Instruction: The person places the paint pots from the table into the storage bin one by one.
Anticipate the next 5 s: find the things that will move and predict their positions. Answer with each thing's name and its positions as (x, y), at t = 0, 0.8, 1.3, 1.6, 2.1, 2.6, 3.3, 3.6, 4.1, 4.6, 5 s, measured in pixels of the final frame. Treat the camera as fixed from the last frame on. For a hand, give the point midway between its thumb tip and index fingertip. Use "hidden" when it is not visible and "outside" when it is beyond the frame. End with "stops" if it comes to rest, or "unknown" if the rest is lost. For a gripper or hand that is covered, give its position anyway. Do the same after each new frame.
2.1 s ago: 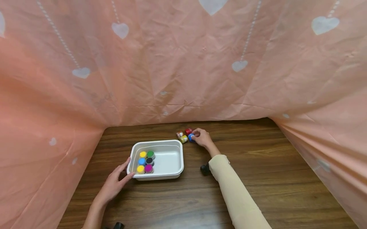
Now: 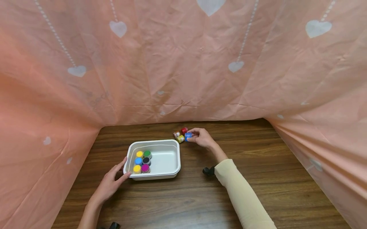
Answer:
blue paint pot: (189, 137) (176, 136) (166, 138) (161, 141) (157, 146) (153, 149) (154, 152) stops
right hand: (190, 136) (178, 135) (168, 139) (163, 142) (160, 147) (155, 150) (156, 153) (157, 154) stops

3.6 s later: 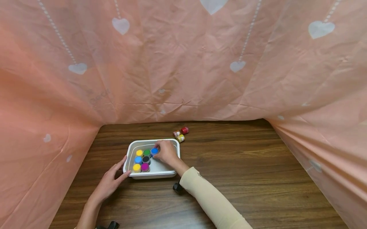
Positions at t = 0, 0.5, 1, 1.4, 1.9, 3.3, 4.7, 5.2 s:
right hand: (157, 153) (157, 155) (158, 154) (158, 155) (159, 151) (183, 137) stops

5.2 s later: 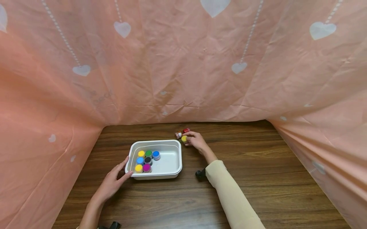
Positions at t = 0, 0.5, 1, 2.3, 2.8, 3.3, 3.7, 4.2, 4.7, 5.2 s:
ochre yellow paint pot: (184, 139) (185, 138) (184, 135) (161, 147) (155, 154) (155, 157) (156, 158) stops
right hand: (188, 137) (187, 139) (185, 135) (162, 148) (156, 155) (156, 158) (157, 160) stops

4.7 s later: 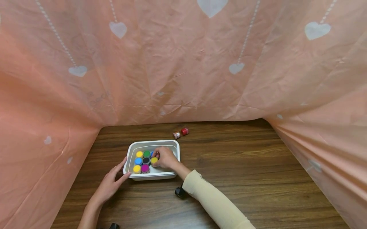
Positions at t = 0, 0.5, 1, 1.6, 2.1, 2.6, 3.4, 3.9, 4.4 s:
right hand: (156, 162) (156, 162) (157, 161) (171, 138) (188, 127) (188, 128) (188, 131) (190, 132) (193, 131)

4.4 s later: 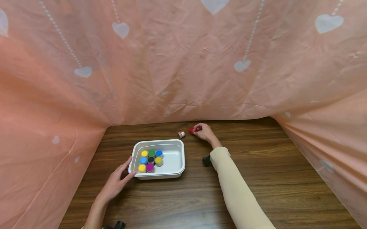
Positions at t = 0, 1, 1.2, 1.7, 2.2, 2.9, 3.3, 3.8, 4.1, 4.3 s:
red paint pot: (193, 131) (195, 127) (194, 125) (192, 126) (187, 129) (175, 137) (167, 146) (162, 156) (160, 159) (159, 160)
right hand: (197, 130) (199, 126) (199, 125) (196, 126) (191, 129) (179, 137) (172, 145) (163, 157) (162, 160) (161, 162)

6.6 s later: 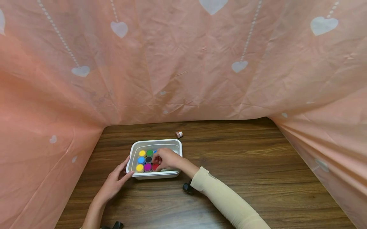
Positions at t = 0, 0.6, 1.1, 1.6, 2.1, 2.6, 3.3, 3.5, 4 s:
right hand: (158, 168) (172, 136) (181, 129) (181, 134) (182, 136) (184, 134) (185, 129) (184, 129) (180, 131)

